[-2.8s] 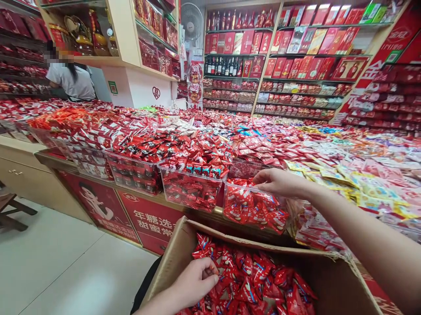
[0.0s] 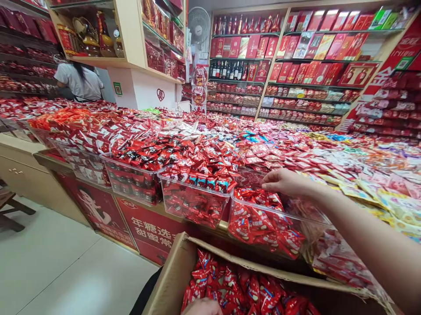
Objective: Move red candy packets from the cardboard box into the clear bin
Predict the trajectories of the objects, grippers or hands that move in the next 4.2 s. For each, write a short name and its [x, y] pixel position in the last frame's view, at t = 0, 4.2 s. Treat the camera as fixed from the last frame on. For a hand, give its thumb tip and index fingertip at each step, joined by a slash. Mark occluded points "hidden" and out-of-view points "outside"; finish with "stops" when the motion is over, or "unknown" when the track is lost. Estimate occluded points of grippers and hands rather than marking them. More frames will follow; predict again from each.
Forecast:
right hand: [260, 188]/[261, 191] outside

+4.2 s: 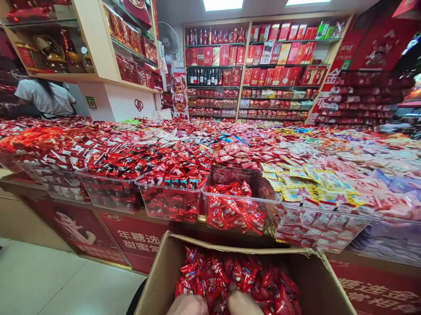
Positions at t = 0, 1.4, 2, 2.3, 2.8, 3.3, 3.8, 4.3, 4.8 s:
red triangular candy packet: hidden [227, 257] [244, 180] hidden hidden hidden hidden hidden hidden
red triangular candy packet: hidden [212, 291] [204, 283] [203, 282] [204, 283] [206, 254] [227, 255] [218, 251] [224, 273]
right hand: [237, 304]/[227, 306] [228, 271]/[226, 250] [247, 179]/[242, 179] [237, 199]/[243, 199] [237, 201]/[249, 203] [228, 225]/[227, 223] [235, 249]/[228, 248] [234, 262]/[229, 249] [233, 263]/[225, 249]

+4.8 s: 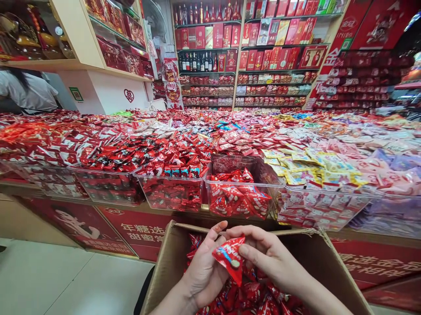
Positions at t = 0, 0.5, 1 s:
red triangular candy packet: [231, 256] [233, 251] [218, 245]
left hand: [228, 240]/[225, 223] [227, 239]/[237, 240] [213, 245]/[223, 228]
right hand: [239, 247]/[231, 234] [238, 238]/[241, 244] [228, 244]/[235, 255]

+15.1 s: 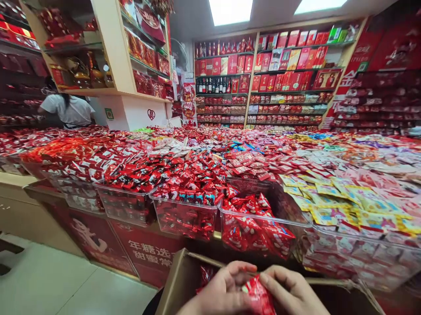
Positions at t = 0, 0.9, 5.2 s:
red triangular candy packet: [259, 296] [266, 289] [244, 193]
left hand: [250, 303]/[257, 276] [270, 307]/[266, 265] unknown

